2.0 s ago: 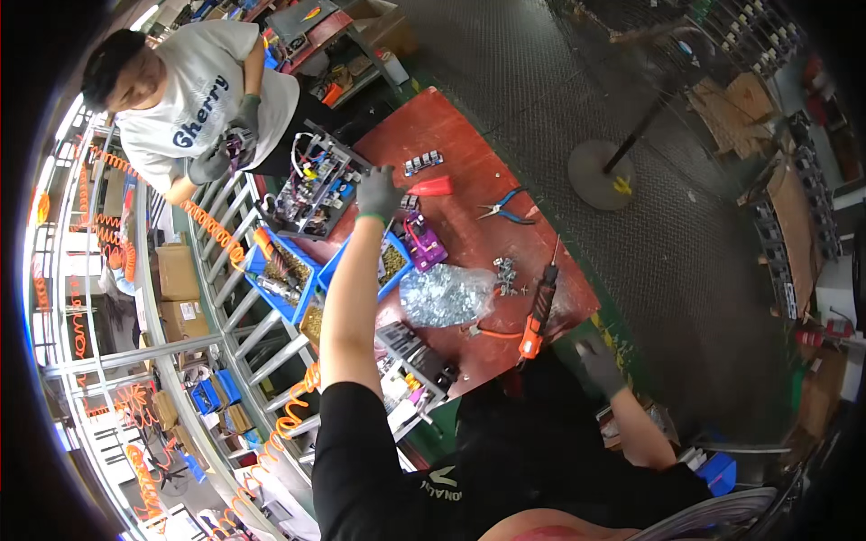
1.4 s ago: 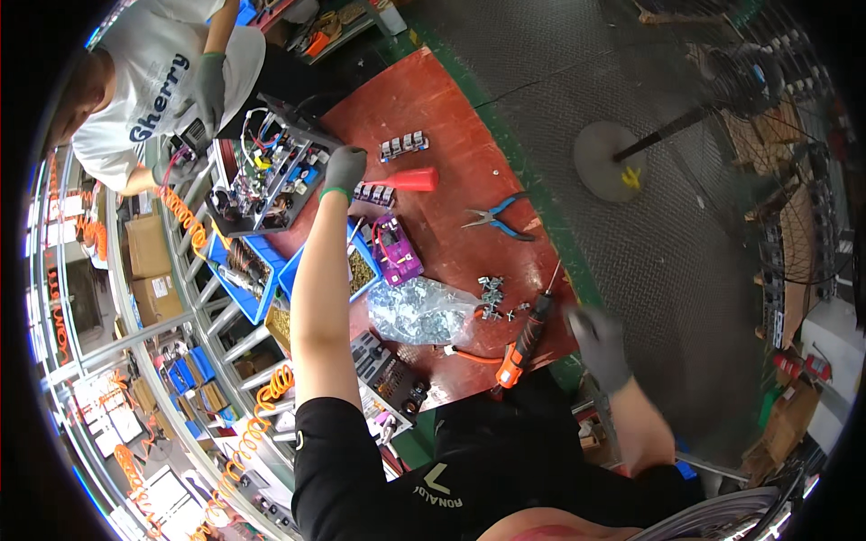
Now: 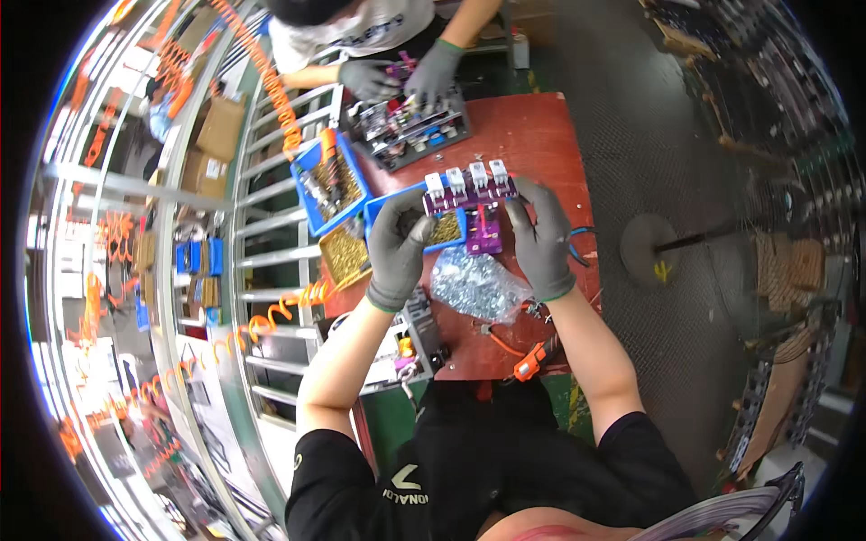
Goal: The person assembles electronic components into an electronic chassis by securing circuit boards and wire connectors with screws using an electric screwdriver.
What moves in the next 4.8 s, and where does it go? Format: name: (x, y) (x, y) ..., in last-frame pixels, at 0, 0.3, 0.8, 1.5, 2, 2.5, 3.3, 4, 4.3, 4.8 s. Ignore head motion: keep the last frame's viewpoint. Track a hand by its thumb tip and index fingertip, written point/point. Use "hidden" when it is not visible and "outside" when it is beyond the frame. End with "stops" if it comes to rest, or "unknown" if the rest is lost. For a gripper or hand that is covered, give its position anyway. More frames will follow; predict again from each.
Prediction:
purple circuit board strip with four transistors: (468, 191) (355, 306) (313, 362) (371, 356) (376, 361) stops
left hand: (432, 220)/(422, 195) (323, 333)/(326, 316) (296, 372)/(299, 364) (353, 356)/(355, 353) (360, 362)/(358, 360) stops
right hand: (511, 202)/(516, 182) (398, 309)/(396, 295) (336, 364)/(339, 355) (385, 349)/(388, 343) (389, 352)/(391, 349) (390, 357)/(393, 353) (393, 352)/(396, 348) stops

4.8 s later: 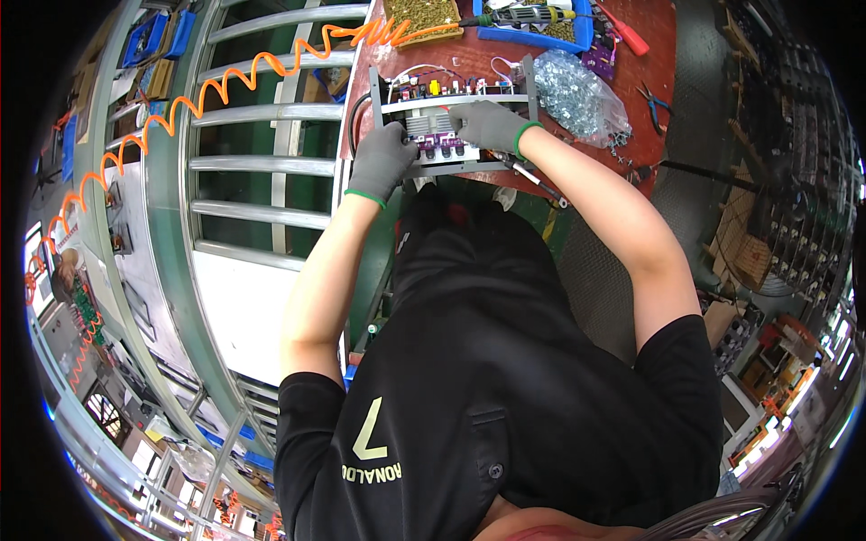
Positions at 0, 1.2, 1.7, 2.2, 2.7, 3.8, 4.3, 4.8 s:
orange and black electric screwdriver: (605, 198) (605, 198) (605, 198) (608, 186) (643, 214) (717, 291) (790, 292) (745, 316)
left hand: (412, 143)/(400, 143) (410, 143)/(400, 138) (399, 141)/(395, 133) (554, 246)/(555, 240) (607, 246)/(614, 221) (714, 301)/(680, 284) outside (405, 15)/(403, 15)
right hand: (463, 133)/(460, 130) (460, 131)/(458, 128) (539, 81)/(537, 77) (603, 175)/(606, 185) (638, 205)/(631, 197) (686, 242)/(688, 229) (800, 304)/(813, 278) (781, 352)/(812, 327)

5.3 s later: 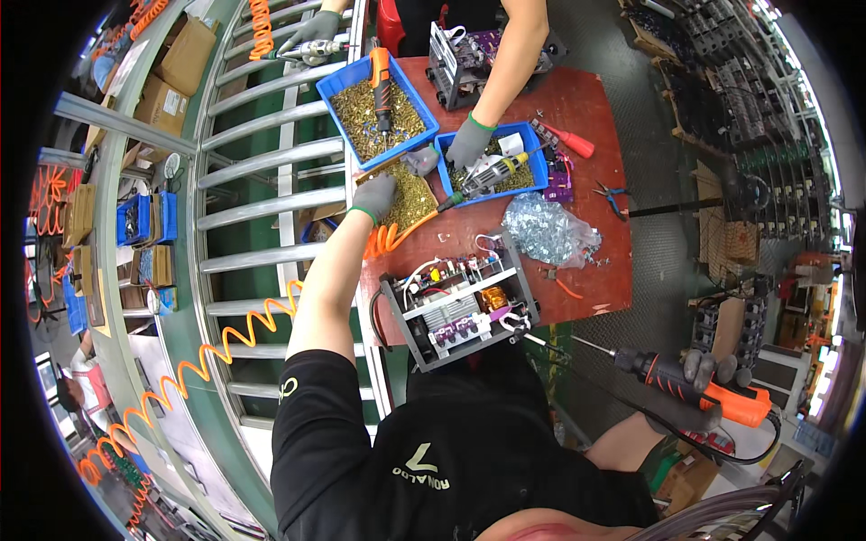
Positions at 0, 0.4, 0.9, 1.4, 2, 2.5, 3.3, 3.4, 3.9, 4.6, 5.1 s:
orange and black electric screwdriver: (693, 388) (689, 393) (681, 358) (702, 365) (702, 391) (703, 398) (695, 404) (694, 404) (683, 422) (693, 413) (698, 355)
small brass screw: hidden hidden hidden (534, 352) (563, 386) (565, 390) (564, 402) (563, 402) (564, 384) hidden hidden
left hand: (392, 192)/(389, 186) (395, 191)/(395, 188) (396, 179)/(393, 184) (509, 358)/(517, 338) (550, 384)/(558, 350) (552, 395)/(561, 369) (554, 412)/(563, 393) (552, 413)/(563, 391) (556, 393)/(567, 374) (553, 306)/(567, 304) (542, 298)/(552, 301)
right hand: (720, 409)/(745, 374) (710, 427)/(743, 383) (700, 394)/(732, 353) (724, 390)/(748, 347) (736, 445)/(767, 402) (739, 454)/(767, 421) (729, 464)/(760, 433) (728, 465)/(758, 435) (703, 494)/(734, 468) (671, 458)/(719, 447) (680, 392)/(701, 316)

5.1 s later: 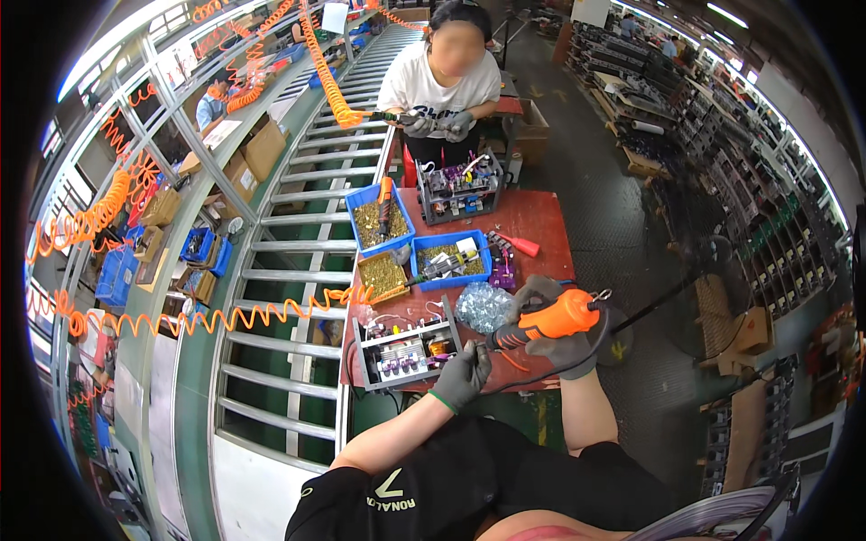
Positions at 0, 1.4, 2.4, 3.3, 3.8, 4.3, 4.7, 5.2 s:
orange and black electric screwdriver: (548, 323) (580, 354) (552, 372) (573, 441) (587, 436) (576, 421) (520, 378) (456, 366)
small brass screw: hidden hidden (448, 354) (441, 369) (447, 359) (449, 350) (415, 344) (393, 345)
left hand: (467, 343)/(474, 344) (446, 345)/(452, 345) (434, 352)/(451, 349) (429, 375)/(444, 367) (432, 368)/(455, 357) (450, 377)/(470, 365) (384, 367)/(379, 355) (398, 372)/(396, 357)
right hand: (530, 354)/(530, 282) (579, 371)/(598, 328) (566, 406)/(588, 348) (608, 493)/(637, 472) (623, 497)/(667, 474) (608, 474)/(644, 450) (547, 406)/(574, 373) (461, 384)/(481, 360)

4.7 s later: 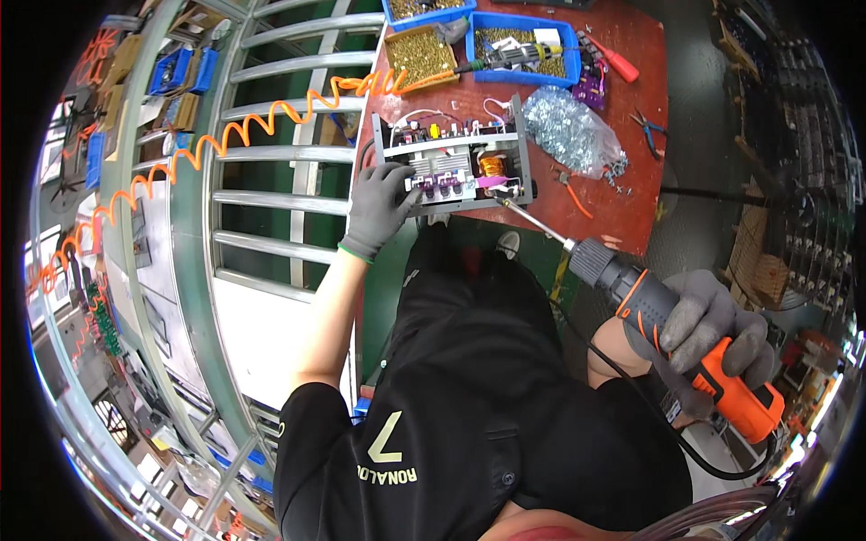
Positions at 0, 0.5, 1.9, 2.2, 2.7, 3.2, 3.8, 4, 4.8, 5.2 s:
orange and black electric screwdriver: (670, 334) (567, 258) (490, 199) (486, 196) (479, 187) (471, 183) (458, 189) stops
small brass screw: (498, 197) (445, 178) (409, 162) (407, 162) hidden hidden hidden hidden hidden hidden
left hand: (416, 190)/(409, 171) (433, 195)/(432, 173) stops
right hand: (697, 416)/(744, 383) (586, 319)/(623, 277) (472, 227)/(496, 181) (472, 222)/(495, 173) (474, 214)/(494, 153) (466, 210)/(480, 149) (444, 211)/(451, 158) (440, 210)/(457, 167) (439, 205)/(452, 155) (451, 212)/(463, 156)

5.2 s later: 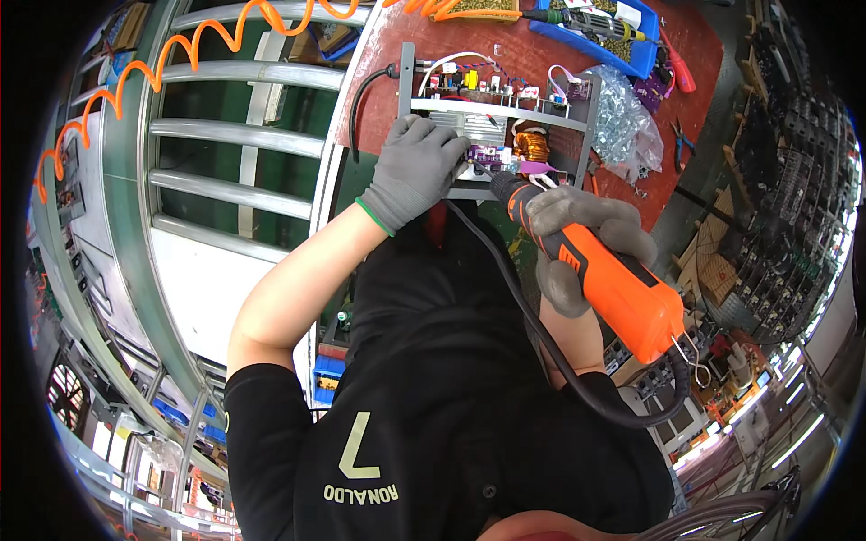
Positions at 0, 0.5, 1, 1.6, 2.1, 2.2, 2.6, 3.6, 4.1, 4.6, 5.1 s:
orange and black electric screwdriver: (587, 260) (587, 253) (571, 260) (574, 254) (572, 256) (570, 257) (574, 256) (578, 257) (559, 259) (559, 259) (568, 254)
right hand: (552, 271)/(616, 221) (552, 267)/(615, 213) (520, 261)/(600, 220) (532, 262)/(608, 213) (530, 262)/(604, 212) (527, 261)/(602, 211) (523, 265)/(594, 225) (532, 259)/(604, 224) (510, 292)/(596, 221) (514, 268)/(555, 232) (526, 262)/(568, 223)

